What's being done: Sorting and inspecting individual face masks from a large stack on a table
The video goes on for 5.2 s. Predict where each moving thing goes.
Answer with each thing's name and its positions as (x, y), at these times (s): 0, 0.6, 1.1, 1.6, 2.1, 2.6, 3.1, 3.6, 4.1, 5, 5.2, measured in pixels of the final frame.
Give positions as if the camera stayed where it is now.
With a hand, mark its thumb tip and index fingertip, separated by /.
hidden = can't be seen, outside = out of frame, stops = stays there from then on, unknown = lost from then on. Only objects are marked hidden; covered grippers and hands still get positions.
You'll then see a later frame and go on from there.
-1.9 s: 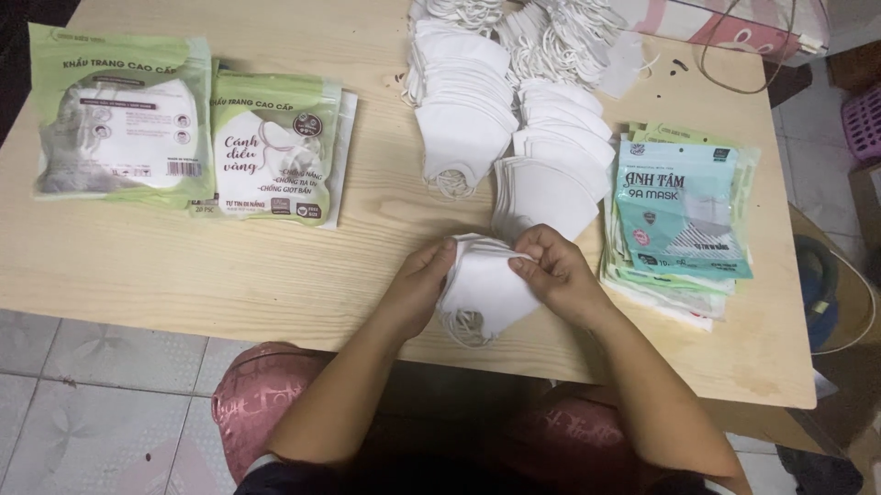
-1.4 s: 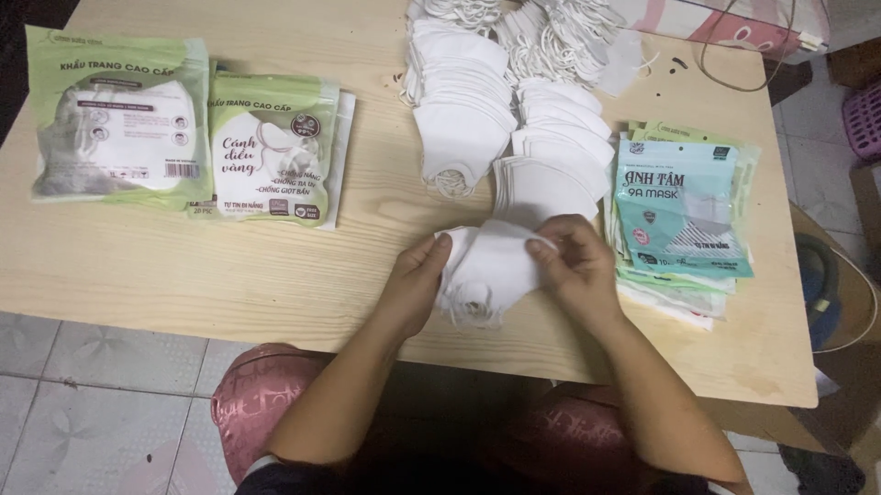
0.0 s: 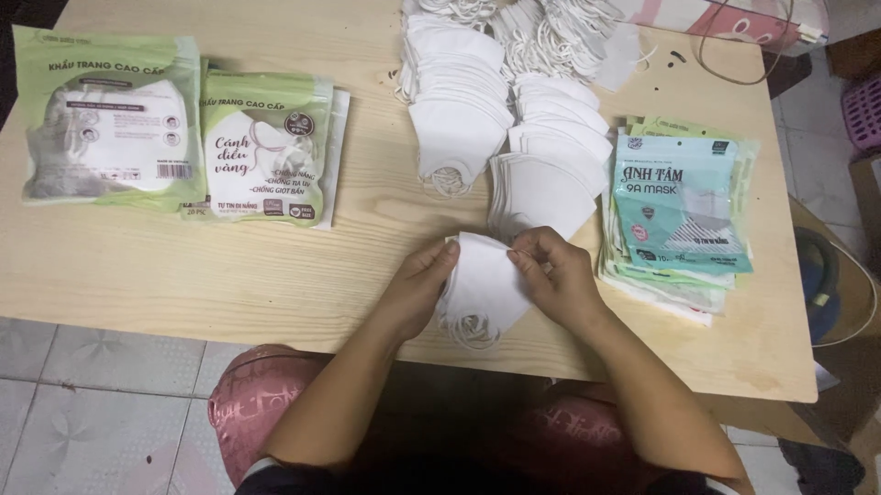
white face mask: (542, 195) (507, 289) (493, 284) hidden hidden hidden hidden hidden hidden hidden hidden
white face mask: hidden hidden (545, 196) (545, 196) (546, 197) (493, 277) (489, 270) hidden hidden hidden hidden
white face mask: hidden hidden hidden hidden hidden hidden (543, 194) (543, 194) (543, 194) (498, 270) (495, 271)
left hand: (454, 245)/(476, 245) (442, 233)/(466, 233) (467, 256)/(477, 251) (461, 254)/(472, 249) (462, 252)/(472, 246) (457, 242)/(469, 235) (450, 238)/(464, 229) (458, 249)/(468, 245) (458, 249)/(469, 246) (453, 236)/(466, 232) (456, 241)/(469, 235)
right hand: (515, 251)/(515, 248) (529, 253)/(531, 248) (511, 255)/(511, 248) (549, 215)/(566, 177) (559, 209)/(563, 199) (507, 283)/(506, 243) (498, 277)/(503, 241) (538, 214)/(549, 198) (544, 223)/(574, 178) (519, 253)/(521, 252) (516, 255)/(519, 252)

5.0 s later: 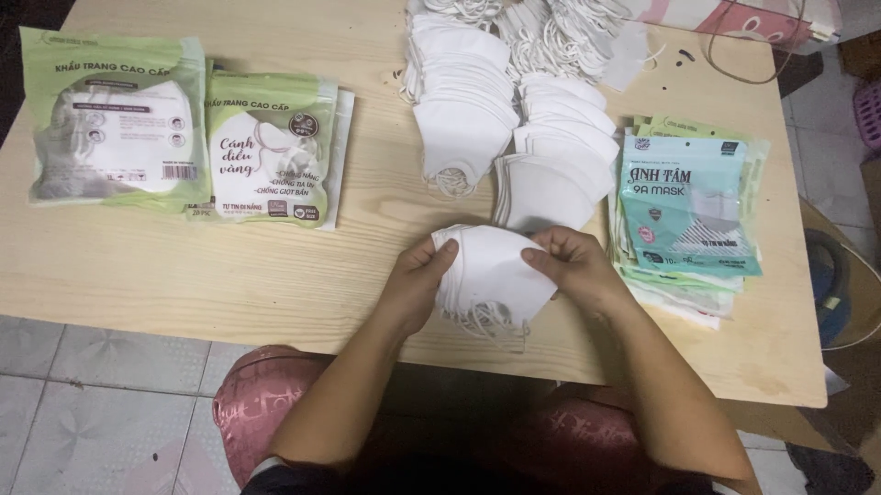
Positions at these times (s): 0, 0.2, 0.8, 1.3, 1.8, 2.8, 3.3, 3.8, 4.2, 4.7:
stack of white face masks: (479, 279) (484, 279) (493, 281) (494, 281) (475, 282) (493, 283) (499, 281) (500, 286) (498, 286) (501, 279)
white face mask: hidden (548, 192) (548, 192) (544, 199) (521, 272) (497, 279) hidden hidden hidden hidden
white face mask: hidden hidden hidden hidden hidden (552, 196) (552, 196) (552, 196) (571, 205) (516, 265)
left hand: (457, 236)/(470, 231) (460, 241)/(474, 235) (465, 255)/(473, 248) (464, 256)/(473, 244) (461, 248)/(469, 241) (469, 254)/(478, 245) (471, 263)/(485, 250) (472, 266)/(485, 253) (470, 265)/(484, 254) (456, 237)/(483, 244)
right hand: (524, 253)/(526, 252) (521, 255)/(524, 252) (540, 216)/(548, 204) (566, 209)/(571, 193) (528, 248)/(531, 244) (502, 274)/(504, 228) (541, 207)/(552, 184) (556, 201)/(575, 165) (616, 199)/(618, 185) (542, 240)/(546, 228)

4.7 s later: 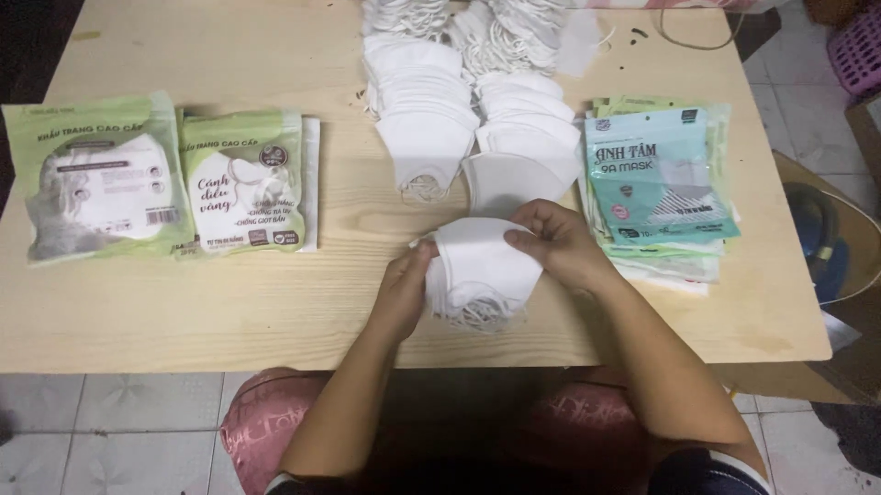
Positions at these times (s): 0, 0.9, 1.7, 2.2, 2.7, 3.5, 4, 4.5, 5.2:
stack of white face masks: (475, 278) (452, 277) (474, 276) stops
white face mask: (516, 186) (502, 249) (479, 270) hidden hidden hidden hidden hidden hidden
white face mask: hidden hidden (508, 188) (508, 188) (523, 187) (471, 265) hidden hidden hidden
left hand: (424, 244)/(453, 247) (422, 247)/(441, 249) (432, 260)/(446, 258) (435, 262)/(447, 254) (430, 260)/(442, 254) (423, 250)/(438, 245) (430, 253)/(441, 245) stops
right hand: (509, 234)/(512, 223) (533, 219)/(533, 210) (498, 243)/(495, 242) (517, 214)/(537, 163) (555, 192)/(557, 181) (489, 243)/(491, 244) (509, 207)/(530, 161) (527, 201)/(539, 175) (528, 202)/(535, 173)

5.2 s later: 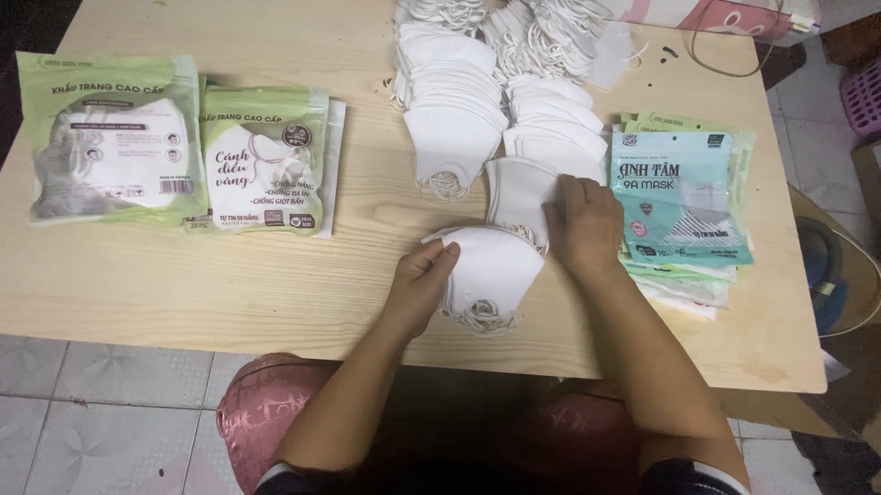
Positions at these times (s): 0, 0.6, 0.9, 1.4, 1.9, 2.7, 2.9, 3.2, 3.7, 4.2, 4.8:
white face mask: (527, 193) (527, 193) (533, 193) (514, 259) (498, 270) hidden hidden hidden hidden hidden hidden
white face mask: hidden hidden hidden hidden (532, 192) (532, 192) (532, 192) (553, 188) (501, 269) hidden hidden
left hand: (449, 252)/(462, 245) (452, 251)/(465, 246) (451, 250)/(464, 244) (443, 250)/(454, 244) (452, 248)/(463, 239) (452, 255)/(456, 240) (456, 247)/(453, 217) (456, 256)/(472, 248) (444, 238)/(456, 234) (453, 241)/(462, 236) (444, 246)/(454, 244)
right hand: (552, 208)/(564, 179) (566, 203)/(564, 193) (568, 200)/(570, 192) (543, 239)/(546, 230) (521, 252)/(525, 249) (539, 218)/(559, 180) (544, 217)/(559, 182) (588, 197)/(590, 188) (522, 245)/(519, 244) (537, 210)/(552, 184) (552, 210)/(557, 191)

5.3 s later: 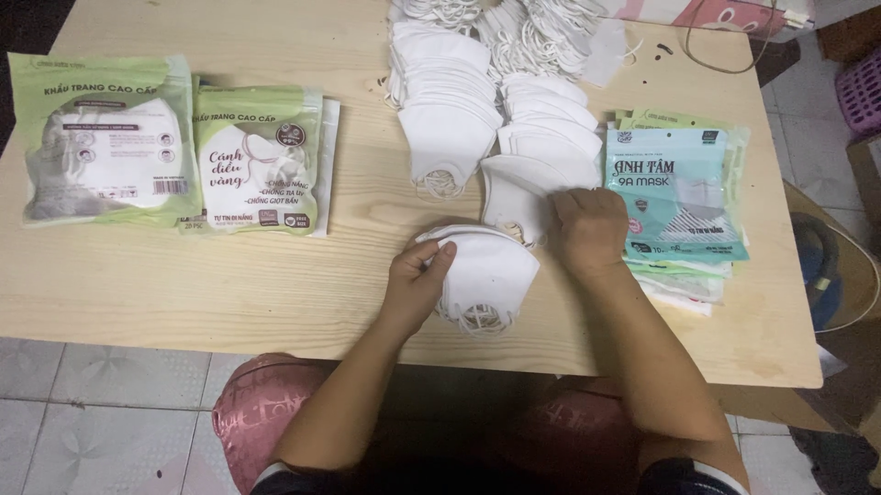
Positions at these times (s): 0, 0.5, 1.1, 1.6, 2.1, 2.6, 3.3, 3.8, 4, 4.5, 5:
white face mask: (526, 188) (533, 187) (498, 272) hidden hidden hidden hidden hidden hidden hidden hidden
white face mask: hidden hidden (525, 187) (525, 187) (525, 187) (523, 244) (489, 272) hidden hidden hidden hidden
white face mask: hidden hidden hidden hidden hidden hidden (523, 189) (523, 189) (523, 189) (536, 228) (495, 269)
right hand: (560, 205)/(557, 203) (583, 191)/(580, 180) (519, 259)/(517, 260) (540, 203)/(542, 185) (542, 204)/(551, 177) (547, 214)/(549, 206) (510, 247)/(512, 246) (538, 212)/(556, 170) (539, 210)/(552, 177) (576, 211)/(572, 212) (522, 244)/(525, 245)

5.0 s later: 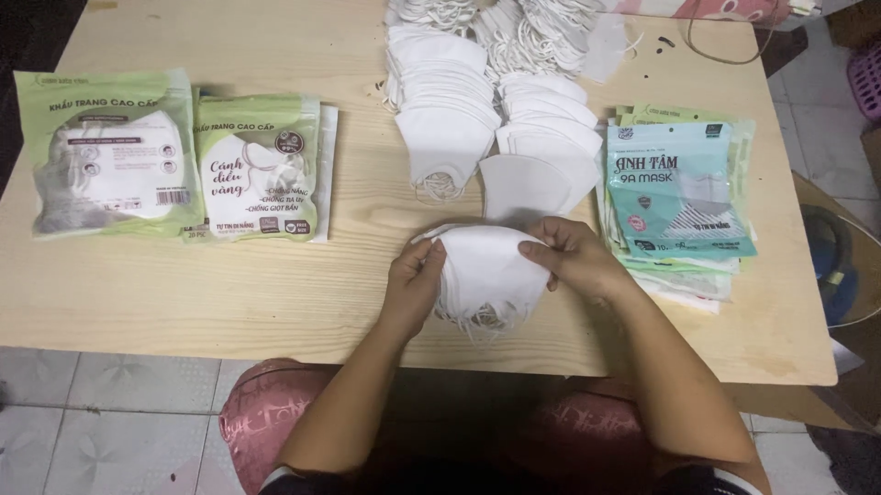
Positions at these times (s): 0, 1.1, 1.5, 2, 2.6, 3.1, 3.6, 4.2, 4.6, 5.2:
white face mask: (527, 188) (518, 191) (544, 199) (483, 261) (474, 267) hidden hidden hidden hidden hidden
white face mask: hidden hidden hidden (521, 186) (521, 186) (516, 190) (539, 199) (477, 264) hidden hidden
left hand: (438, 242)/(454, 242) (447, 249)/(452, 243) (448, 248)/(449, 236) (431, 240)/(441, 228) (435, 239)/(445, 225) (434, 243)/(445, 230) (435, 243)/(448, 234) (416, 233)/(441, 227) (423, 238)/(437, 227) (421, 235)/(432, 219)
right hand: (520, 246)/(524, 246) (548, 194)/(554, 180) (603, 189)/(594, 185) (524, 233)/(518, 236) (506, 240)/(501, 239) (540, 207)/(556, 178) (578, 199)/(593, 173) (502, 250)/(495, 225) (517, 222)/(512, 211) (481, 263)/(488, 212)

